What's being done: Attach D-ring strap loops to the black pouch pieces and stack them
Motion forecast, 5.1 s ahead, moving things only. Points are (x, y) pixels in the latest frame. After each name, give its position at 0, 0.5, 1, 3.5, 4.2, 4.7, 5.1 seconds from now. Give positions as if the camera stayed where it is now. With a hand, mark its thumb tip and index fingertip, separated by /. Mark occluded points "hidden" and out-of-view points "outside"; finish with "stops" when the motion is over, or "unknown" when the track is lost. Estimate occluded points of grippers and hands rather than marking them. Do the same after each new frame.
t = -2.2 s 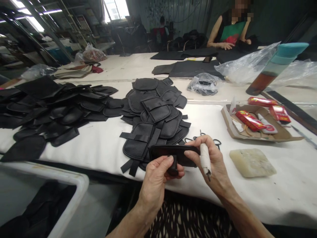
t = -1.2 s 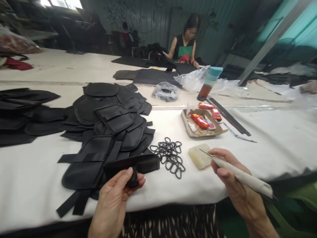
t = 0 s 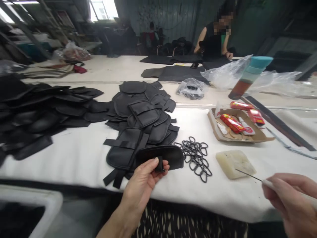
white-handled awl: hidden (205, 175) (193, 172) (226, 184) (219, 194) (206, 184) (215, 186)
black pouch piece with strap: (126, 147) (126, 147) (126, 147) (126, 151) (128, 146) (135, 142) (164, 179)
left hand: (159, 160)/(160, 161) (157, 163)/(160, 165) (156, 163)/(161, 165) (116, 145)/(106, 156) (116, 137)/(109, 136) (119, 132)/(114, 128) (167, 156)/(167, 156)

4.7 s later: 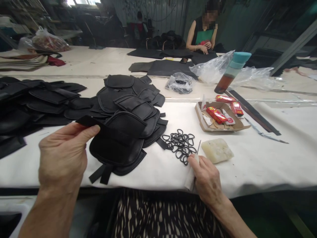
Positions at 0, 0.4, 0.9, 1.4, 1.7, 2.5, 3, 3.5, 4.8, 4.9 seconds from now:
white-handled awl: (192, 172) (199, 172) (191, 165) (176, 161) (175, 163) (178, 156) (183, 149) (156, 200) (168, 183) (170, 182)
black pouch piece with strap: (119, 136) (149, 169) (162, 179) (160, 181) (161, 180) (162, 176) (164, 168) (155, 165) stops
black D-ring: hidden hidden (181, 150) (168, 148) (166, 149) (161, 150) hidden hidden hidden hidden
left hand: (101, 127)/(96, 123) (153, 148)/(153, 148) (165, 150)/(167, 146) (165, 151)/(165, 154) (164, 151)/(165, 145) (161, 151)/(162, 146) (155, 157)/(153, 160) (154, 157)/(156, 165) (155, 166)/(162, 173) (156, 165)/(163, 175)
right hand: (195, 163)/(187, 160) (200, 163)/(192, 158) (186, 153)/(184, 148) (174, 151)/(168, 152) (174, 152)/(168, 154) (163, 151)/(168, 148) (166, 145)/(171, 145) (152, 190)/(147, 206) (161, 168)/(164, 173) (161, 168)/(164, 172)

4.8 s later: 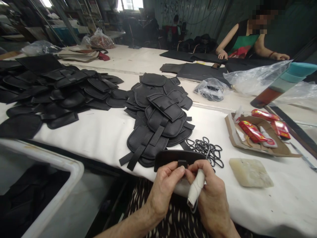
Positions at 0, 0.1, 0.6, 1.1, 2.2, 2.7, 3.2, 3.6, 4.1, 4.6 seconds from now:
white-handled awl: (196, 188) (197, 187) (194, 187) (212, 167) (207, 159) (279, 196) outside outside (308, 200) (298, 203)
black pouch piece with strap: (180, 162) (180, 162) (179, 163) (180, 164) (179, 157) (181, 155) (181, 154) (180, 151) (179, 151) (183, 155)
left hand: (185, 166)/(188, 175) (186, 166)/(190, 177) (184, 164)/(186, 178) (183, 161)/(187, 170) (183, 156)/(184, 161) (182, 154)/(183, 159) (182, 155)/(183, 157) (181, 154)/(186, 154) (179, 154)/(183, 154) (183, 155)/(186, 157)
right hand: (189, 170)/(191, 175) (189, 170)/(191, 175) (188, 171)/(189, 176) (194, 157)/(200, 156) (193, 150)/(198, 149) (252, 177)/(246, 171) (294, 189)/(281, 187) (294, 183)/(294, 202) (278, 174)/(278, 189) (267, 182)/(262, 190)

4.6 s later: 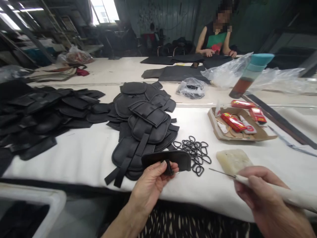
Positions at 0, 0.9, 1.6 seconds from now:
white-handled awl: (270, 189) (202, 171) (221, 179)
right hand: (243, 174)/(241, 181) (184, 163)/(184, 170) (198, 170)/(199, 174)

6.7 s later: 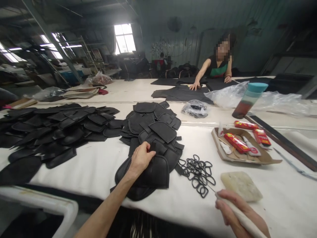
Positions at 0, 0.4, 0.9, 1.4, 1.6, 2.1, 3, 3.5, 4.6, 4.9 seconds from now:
white-handled awl: (240, 215) (222, 215) (213, 203) (217, 196) (200, 184) (191, 189) (190, 197) (194, 199) (187, 219) (188, 226)
black pouch piece with strap: (146, 171) (157, 177) (178, 209) (178, 212) (177, 212) (177, 213) (174, 210) (173, 207) (172, 188) (169, 189)
black D-ring: hidden hidden hidden (202, 186) (191, 181) (180, 175) (178, 181) (176, 183) hidden hidden
left hand: (153, 152)/(149, 152) (152, 155)/(147, 156) (179, 180)/(179, 185) (178, 181)/(179, 184) (178, 181)/(178, 185) (180, 184)/(180, 189) (176, 181)/(177, 169) (175, 179)/(176, 176) (173, 182)/(176, 191) (171, 181)/(176, 186)
right hand: (216, 199)/(216, 195) (216, 205)/(208, 192) (211, 193)/(203, 188) (204, 186)/(206, 184) (193, 176)/(193, 175) (188, 181)/(181, 181) (188, 188)/(180, 188) (186, 189)/(182, 186) (179, 206)/(171, 198) (181, 213)/(173, 209)

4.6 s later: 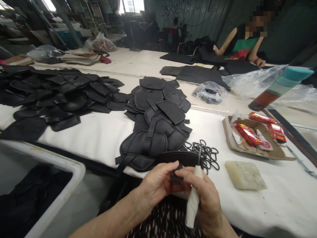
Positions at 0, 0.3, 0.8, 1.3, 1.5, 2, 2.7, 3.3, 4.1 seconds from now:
white-handled awl: (194, 196) (193, 202) (186, 203) (193, 184) (193, 184) (192, 185) (200, 188) (192, 198) (190, 199)
black pouch piece with strap: (178, 167) (175, 167) (174, 167) (175, 165) stops
left hand: (180, 162)/(182, 170) (177, 160)/(182, 166) (177, 160)/(181, 166) (173, 162)/(180, 166) (180, 169)/(187, 171) (180, 168)/(189, 175) (176, 163)/(182, 168) (176, 167)/(178, 171) (176, 167)/(184, 171)
right hand: (185, 184)/(179, 176) (186, 189)/(179, 185) (183, 187)/(174, 194) (183, 173)/(185, 171) (185, 174)/(186, 174) (185, 174)/(187, 175) (189, 175)/(191, 170) (186, 185)/(180, 181) (183, 184)/(181, 184)

